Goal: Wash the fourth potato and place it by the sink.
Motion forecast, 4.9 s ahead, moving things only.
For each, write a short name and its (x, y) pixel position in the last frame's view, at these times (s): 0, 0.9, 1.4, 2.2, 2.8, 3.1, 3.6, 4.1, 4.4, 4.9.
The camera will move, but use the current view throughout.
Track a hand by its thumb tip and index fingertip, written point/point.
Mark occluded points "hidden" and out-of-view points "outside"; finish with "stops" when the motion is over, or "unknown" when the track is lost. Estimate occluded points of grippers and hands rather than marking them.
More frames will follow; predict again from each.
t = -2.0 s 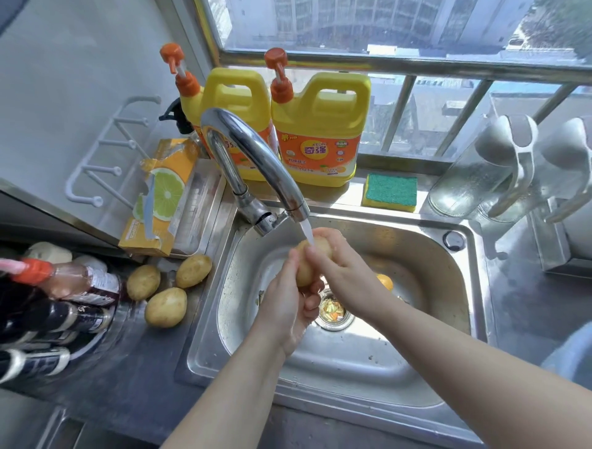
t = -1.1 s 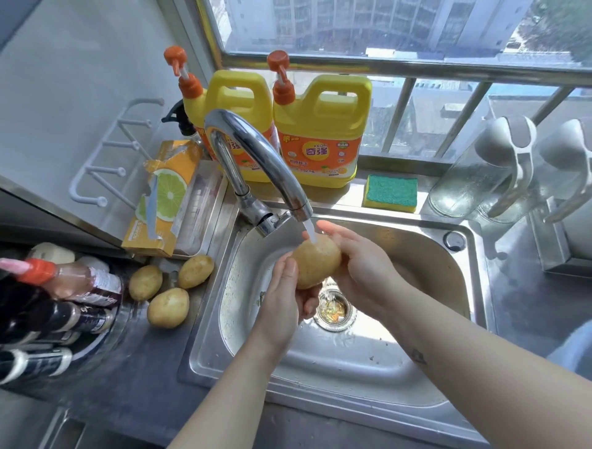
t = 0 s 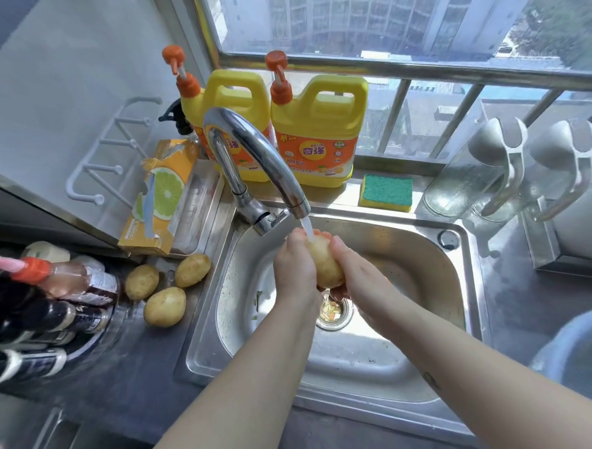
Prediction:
large round yellow potato: (323, 262) (330, 254) (313, 259) (319, 258) (315, 256) (319, 250) (299, 247) (303, 294) (260, 306) (182, 340)
left hand: (304, 236)/(321, 237) (325, 243)/(324, 228) (285, 248)/(314, 252) (307, 238)/(310, 239) (292, 226)/(310, 230) (297, 239)/(309, 227) (299, 235)/(296, 232) (328, 315)/(308, 272) (284, 316)/(257, 284) (203, 350)/(170, 323)
right hand: (333, 235)/(308, 253) (339, 244)/(313, 264) (303, 264)/(308, 247) (325, 241)/(305, 262) (304, 273)/(316, 241) (321, 262)/(329, 240) (328, 238)/(309, 262) (304, 280)/(319, 281) (294, 298)/(301, 299) (282, 313)/(283, 317)

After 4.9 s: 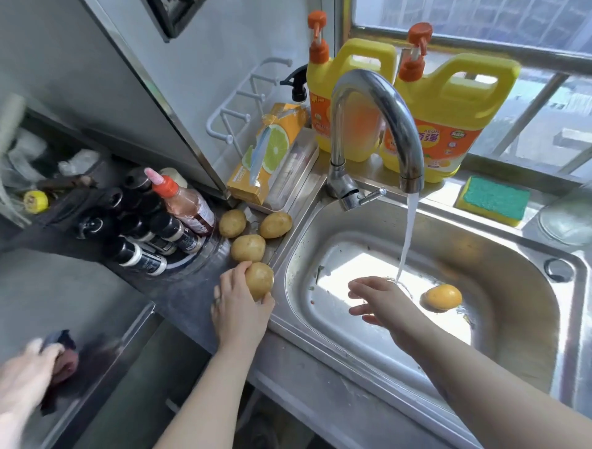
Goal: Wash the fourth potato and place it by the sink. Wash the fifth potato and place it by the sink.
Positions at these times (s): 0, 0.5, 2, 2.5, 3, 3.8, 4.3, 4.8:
oval yellow potato: (442, 297) (442, 297) (384, 295) (395, 255) (389, 241) (389, 239) (397, 244) (391, 245)
left hand: (269, 296)/(248, 264) (266, 296)/(260, 265) (381, 276)/(382, 273) (410, 236)/(408, 234) (380, 216)/(397, 212) (390, 213)/(407, 219) (411, 213)/(400, 205) (403, 220)/(408, 219)
right hand: (349, 287)/(348, 292) (352, 290)/(351, 294) (384, 275)/(379, 284) (419, 232)/(410, 246) (385, 226)/(383, 234) (408, 225)/(412, 216) (413, 216)/(397, 232) (419, 221)/(415, 198)

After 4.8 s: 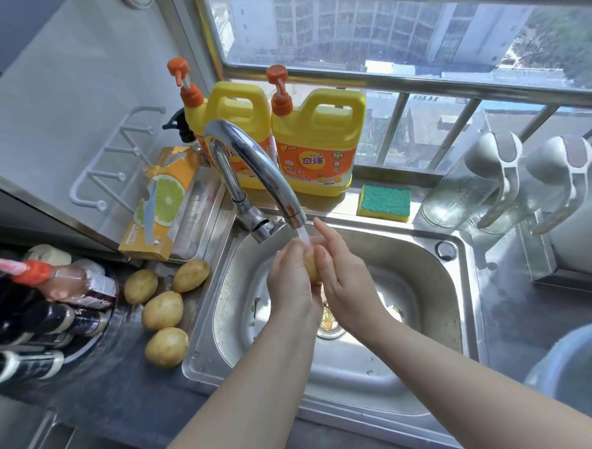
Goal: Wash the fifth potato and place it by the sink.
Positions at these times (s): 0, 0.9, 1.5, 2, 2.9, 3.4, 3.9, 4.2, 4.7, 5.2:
oval yellow potato: (312, 264) (320, 263) (321, 247) (318, 255) (305, 264) (311, 254) (301, 258) (301, 260) (298, 254) (298, 260)
left hand: (309, 245)/(315, 241) (315, 244)/(320, 239) (300, 242)/(308, 235) (295, 233)/(299, 230) (276, 235)/(297, 237) (294, 236)/(297, 226) (288, 236)/(301, 232) (283, 239)/(307, 230) (308, 246)/(312, 240) (279, 236)/(298, 239)
right hand: (317, 247)/(312, 223) (327, 238)/(306, 251) (298, 261)/(311, 223) (293, 238)/(297, 234) (287, 253)/(275, 258) (322, 229)/(298, 247) (301, 252)/(300, 225) (282, 237)/(290, 248) (324, 232)/(300, 240) (305, 245)/(290, 256)

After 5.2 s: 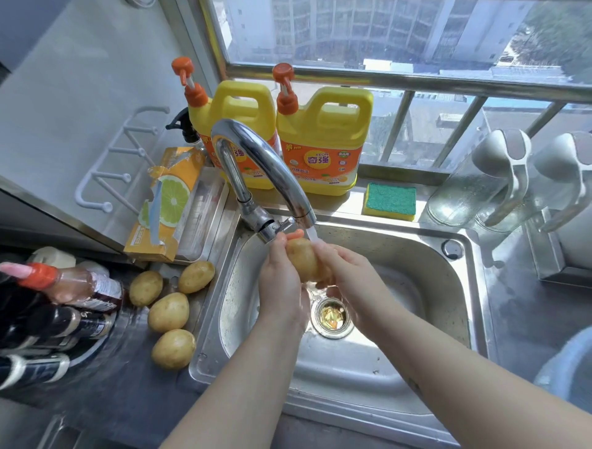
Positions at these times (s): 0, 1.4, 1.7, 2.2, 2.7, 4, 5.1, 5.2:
oval yellow potato: (306, 260) (314, 264) (317, 258) (317, 260) (309, 274) (319, 266) (314, 264) (313, 265)
left hand: (286, 236)/(306, 239) (289, 258)/(299, 246) (295, 259)/(306, 260) (316, 249)/(332, 260) (300, 272)/(324, 280) (307, 246)/(331, 271) (321, 278)/(311, 254) (320, 282)/(308, 249)
right hand: (313, 245)/(298, 257) (306, 282)/(308, 245) (311, 273)/(320, 238) (317, 278)/(311, 245) (303, 249)/(295, 258) (326, 238)/(303, 250) (328, 244)/(311, 247) (312, 259)/(308, 253)

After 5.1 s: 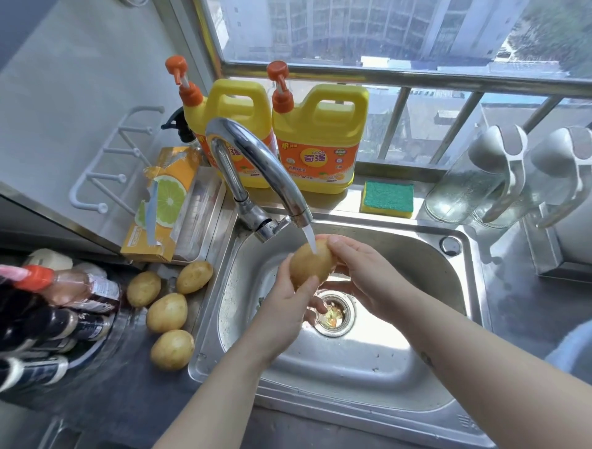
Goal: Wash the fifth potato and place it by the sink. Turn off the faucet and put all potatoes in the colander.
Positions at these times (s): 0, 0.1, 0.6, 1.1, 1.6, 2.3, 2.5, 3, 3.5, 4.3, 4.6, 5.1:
oval yellow potato: (312, 263) (311, 264) (312, 271) (320, 271) (323, 266) (317, 273) (312, 269) (190, 299) (122, 341) (115, 412) stops
left hand: (318, 277)/(309, 252) (318, 281)/(306, 248) (326, 268)/(321, 253) (341, 289)/(329, 248) (307, 248)/(308, 236) (288, 249)/(301, 250) (317, 269)/(307, 253) (220, 298)/(189, 274) (142, 333)/(114, 332) (198, 307)/(197, 298) (307, 260)/(318, 261) (290, 236)/(295, 222)
right hand: (326, 242)/(308, 246) (309, 257)/(306, 252) (326, 275)/(312, 254) (322, 265)/(305, 259) (304, 277)/(308, 247) (317, 265)/(314, 268) (317, 257)/(312, 261) (254, 294)/(250, 296) (239, 306)/(237, 309) (300, 264)/(287, 279) (342, 250)/(326, 259) (330, 260)/(315, 268)

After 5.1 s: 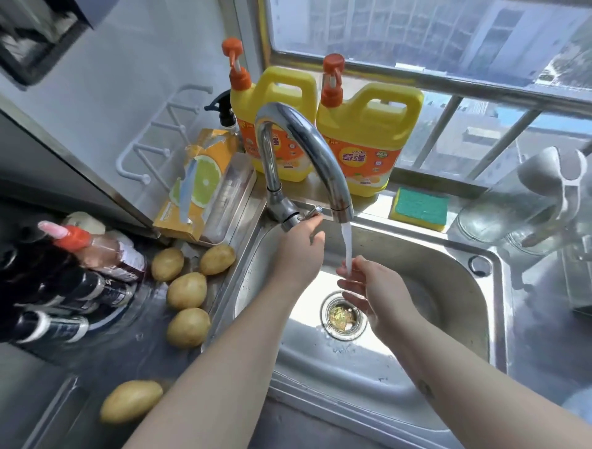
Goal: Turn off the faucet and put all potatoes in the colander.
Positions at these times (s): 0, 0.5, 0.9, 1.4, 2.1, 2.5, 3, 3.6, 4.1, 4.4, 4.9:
large round yellow potato: (189, 328) (189, 328) (189, 328) (189, 328) (189, 328) (189, 328) (182, 334) (288, 316) outside outside outside
oval yellow potato: (131, 401) (131, 401) (131, 401) (131, 401) (131, 401) (131, 401) (177, 373) (233, 338) outside outside outside
chrome faucet handle: (303, 217) (305, 207) (306, 198) (303, 214) stops
left hand: (318, 232)/(323, 219) (314, 223)/(320, 211) (311, 213)/(319, 208) (313, 269)/(314, 246) (277, 361)/(300, 333) (193, 321)/(200, 302) (174, 369)/(167, 336) (257, 332)/(246, 310) (553, 339)/(551, 343) outside outside
right hand: (356, 262)/(339, 268) (349, 267)/(335, 271) (353, 270)/(341, 272) (349, 282)/(338, 283) (319, 347)/(304, 342) (232, 337)/(221, 312) (193, 354)/(189, 321) (277, 333)/(292, 288) (591, 383)/outside outside outside

